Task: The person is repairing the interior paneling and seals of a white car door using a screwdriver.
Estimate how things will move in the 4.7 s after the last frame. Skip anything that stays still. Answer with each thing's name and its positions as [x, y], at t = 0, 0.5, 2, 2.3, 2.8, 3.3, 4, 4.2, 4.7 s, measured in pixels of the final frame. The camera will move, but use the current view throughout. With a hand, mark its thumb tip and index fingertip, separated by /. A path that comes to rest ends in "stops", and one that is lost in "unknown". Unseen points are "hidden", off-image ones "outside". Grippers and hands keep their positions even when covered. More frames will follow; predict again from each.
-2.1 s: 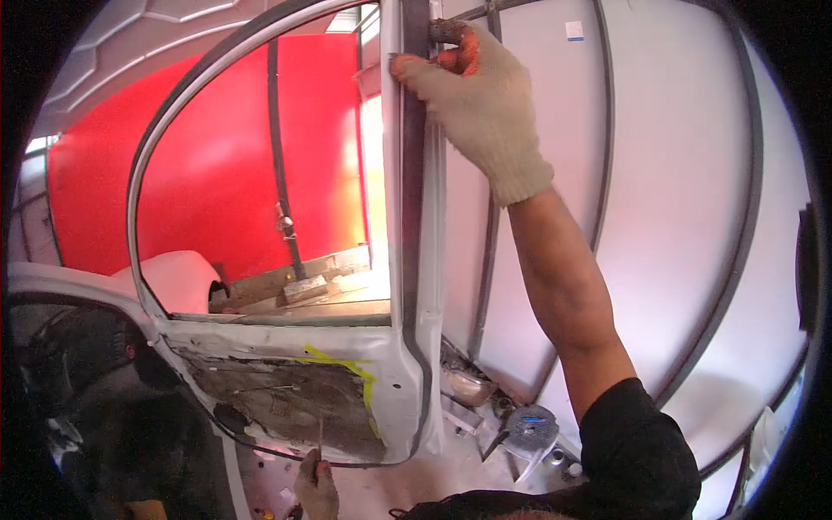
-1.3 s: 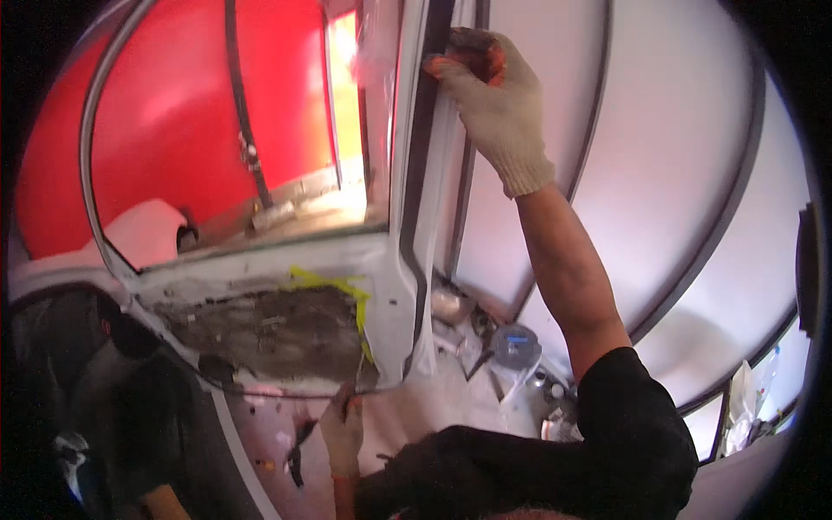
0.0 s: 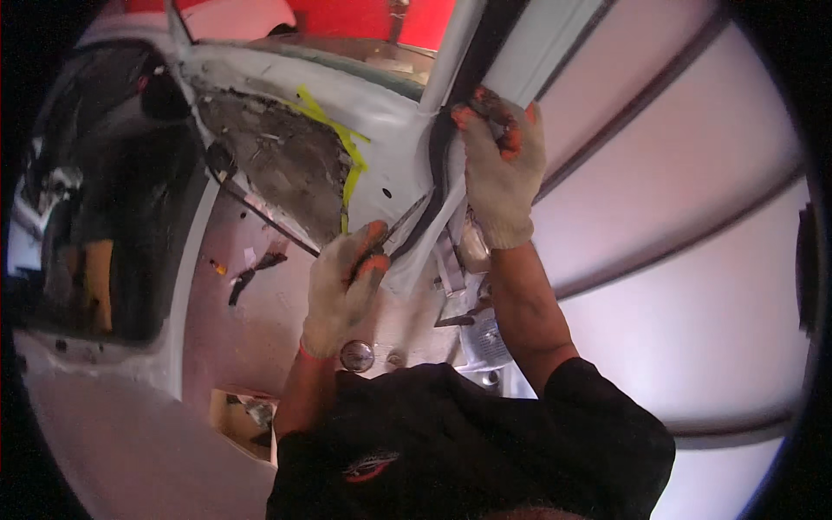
screwdriver: [390, 233] [440, 153] [442, 138] [440, 136] [443, 132] [443, 120] [442, 147] [445, 131] [449, 127]
black rubber door seal: [443, 125] [453, 106] [455, 81] [456, 78] [458, 76] [462, 78] [456, 101] [467, 90] [467, 81]
left hand: [377, 255]/[372, 220] [431, 199]/[420, 160] [446, 195]/[425, 147] [439, 187]/[422, 140] [443, 198]/[423, 148] [442, 180]/[428, 129] [434, 203]/[428, 154] [439, 193]/[426, 143] [446, 187]/[434, 139]
right hand: [454, 115]/[470, 96] [473, 106]/[483, 88] [458, 96]/[474, 79] [457, 96]/[476, 80] [458, 99]/[476, 85] [459, 100]/[478, 84] [467, 77]/[493, 65] [483, 77]/[499, 65] [477, 81]/[503, 64]

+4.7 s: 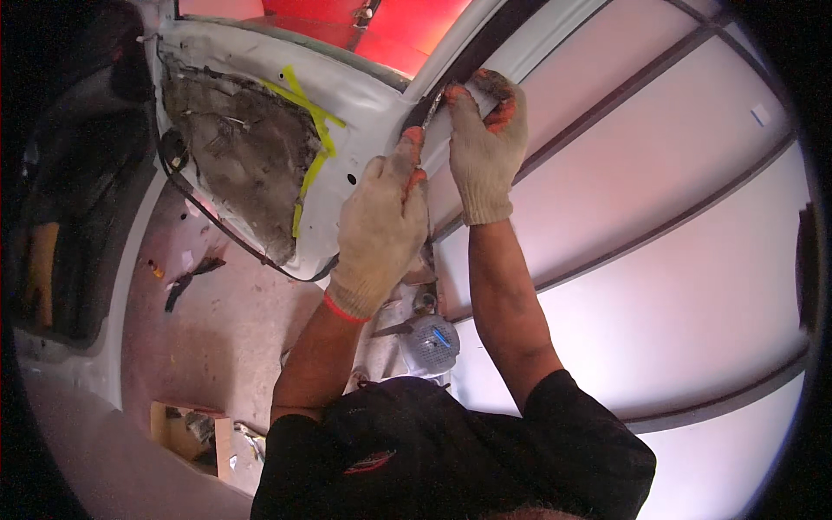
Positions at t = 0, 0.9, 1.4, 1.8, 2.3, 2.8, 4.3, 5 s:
screwdriver: [426, 121] [422, 127] [424, 123] [418, 126] [422, 125] [437, 102] [440, 96] [449, 87]
black rubber door seal: [446, 84] [445, 89] [444, 88] [440, 90] [450, 80] [461, 68] [465, 61] [475, 45]
left hand: [417, 175]/[410, 131] [415, 182]/[407, 137] [423, 175]/[414, 133] [413, 182]/[403, 138] [413, 185]/[405, 136] [428, 158]/[421, 112] [425, 155]/[423, 110] [436, 147]/[429, 99]
right hand: [455, 85]/[480, 74] [461, 79]/[476, 77] [452, 80]/[483, 74] [456, 79]/[478, 71] [459, 80]/[479, 75] [458, 79]/[478, 72] [459, 77]/[477, 69] [465, 83]/[488, 52]

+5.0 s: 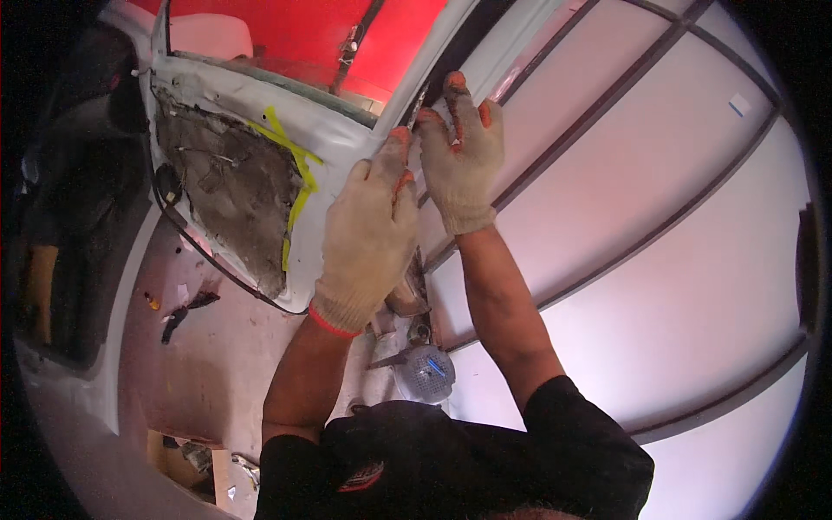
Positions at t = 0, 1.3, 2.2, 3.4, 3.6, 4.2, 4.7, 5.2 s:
screwdriver: [413, 120] [419, 99] [432, 81] [414, 122] [409, 127] [414, 138] [430, 152] [418, 169]
black rubber door seal: [439, 75] [456, 46] [466, 43] [443, 64] [441, 63] [447, 60] [441, 69] [426, 93]
left hand: [405, 178]/[397, 133] [410, 155]/[404, 111] [426, 136]/[418, 91] [408, 173]/[399, 128] [405, 178]/[395, 137] [406, 175]/[401, 144] [421, 159]/[426, 144] [410, 176]/[416, 159]
right hand: [432, 113]/[451, 81] [459, 77]/[466, 57] [463, 63]/[487, 34] [448, 67]/[490, 28] [444, 71]/[484, 33] [446, 68]/[492, 28] [447, 74]/[496, 35] [432, 80]/[490, 31]

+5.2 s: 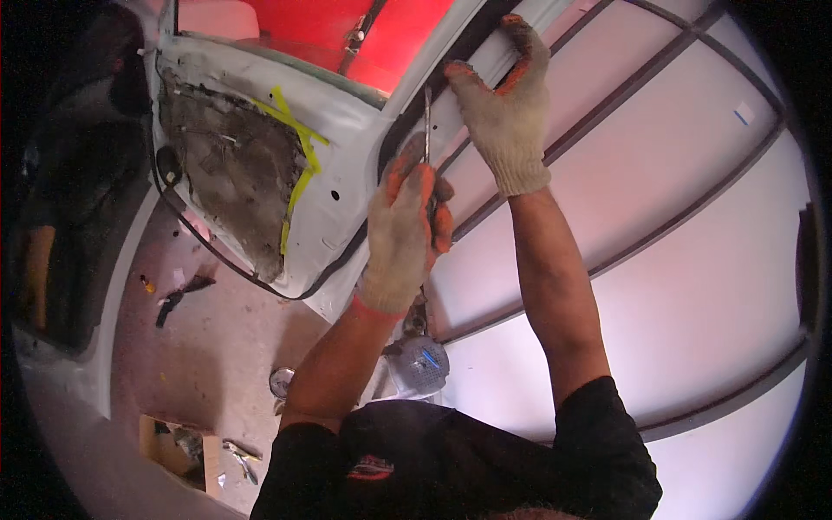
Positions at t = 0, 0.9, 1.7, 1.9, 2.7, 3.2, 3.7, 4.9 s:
screwdriver: [426, 153] [415, 173] [404, 173] [397, 178] [472, 90] [478, 87] [460, 90] [464, 98]
black rubber door seal: [439, 78] [431, 87] [447, 68] [463, 44] [475, 37] [462, 42] [453, 47] [453, 52]
left hand: [419, 159]/[424, 144] [412, 179]/[411, 162] [405, 183]/[400, 163] [405, 190]/[394, 167] [477, 114]/[462, 82] [472, 84]/[477, 91] [458, 103]/[459, 94] [463, 104]/[471, 100]
right hand: [446, 66]/[506, 23] [438, 74]/[508, 29] [455, 68]/[514, 26] [490, 26]/outside [506, 15]/outside [499, 7]/outside [500, 2]/outside [491, 12]/outside

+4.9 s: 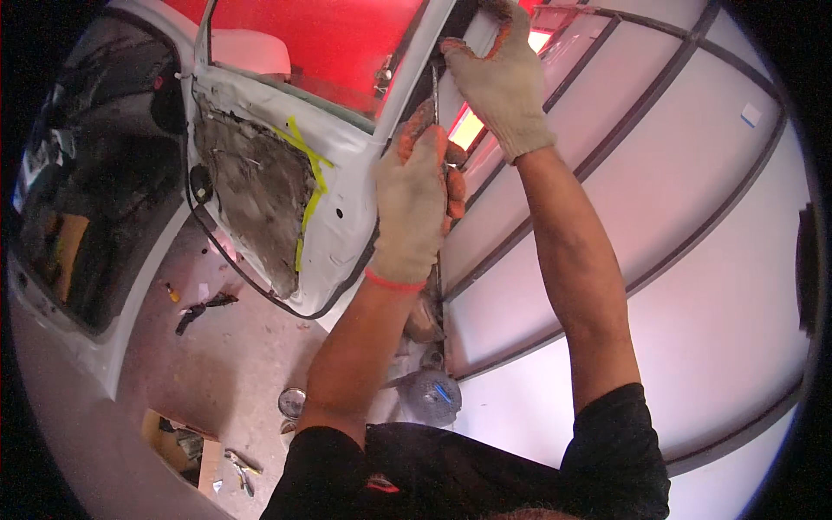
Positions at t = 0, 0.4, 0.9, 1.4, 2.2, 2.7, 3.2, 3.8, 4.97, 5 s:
screwdriver: [435, 117] [425, 131] [419, 92] [421, 85] [421, 64] [432, 53] [434, 44] [431, 42] [443, 19] [445, 22]
black rubber door seal: [426, 78] [425, 77] [433, 67] [436, 67] [434, 50] [444, 37] [441, 32] [440, 26] [451, 6] [451, 9]
left hand: [432, 122]/[444, 119] [424, 137]/[427, 121] [414, 131]/[408, 111] [417, 122]/[412, 97] [412, 102]/[403, 76] [426, 90]/[415, 68] [427, 80]/[413, 49] [434, 76]/[419, 54] [440, 54]/[425, 30] [440, 51]/[428, 25]
right hand: [453, 36]/outside [453, 42]/[493, 2] [453, 40]/[496, 2] [454, 40]/[495, 6] [443, 40]/outside [447, 42]/[462, 6] [450, 26]/outside [446, 28]/outside outside outside

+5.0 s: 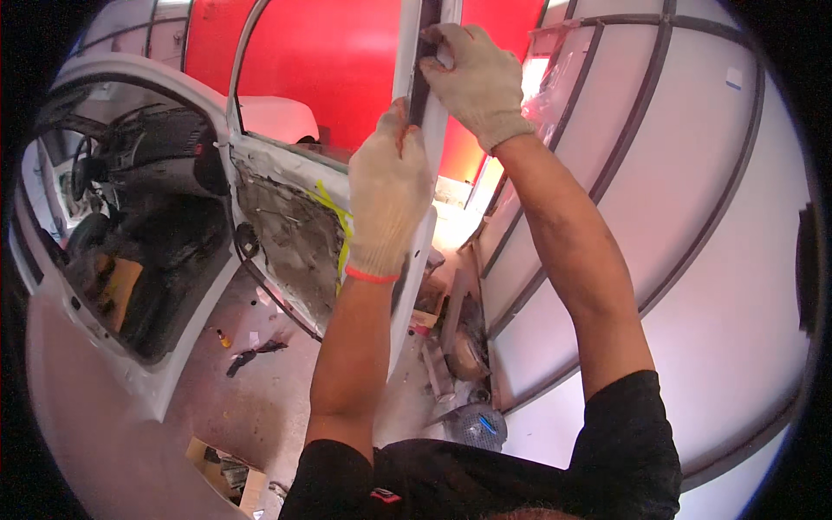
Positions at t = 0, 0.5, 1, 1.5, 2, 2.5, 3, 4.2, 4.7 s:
screwdriver: [411, 94] [419, 81] [416, 78] [405, 95] [415, 103] [412, 118] [412, 131] [408, 143] [404, 153]
black rubber door seal: [422, 75] [428, 78] [423, 75] [415, 84] [424, 92] [421, 101] [422, 105] [418, 117] [416, 118]
left hand: [409, 120]/[401, 97] [423, 111]/[410, 94] [418, 110]/[404, 90] [407, 124]/[395, 103] [414, 138]/[404, 119] [411, 153]/[400, 128] [412, 168]/[406, 150] [407, 178]/[399, 155] [404, 188]/[397, 168]
right hand: [427, 59]/[434, 30] [428, 57]/[435, 30] [429, 59]/[434, 31] [428, 60]/[431, 32] [438, 67]/[441, 34] [433, 79]/[440, 34] [438, 77]/[444, 32] [427, 89]/[445, 24] [428, 91]/[444, 25]

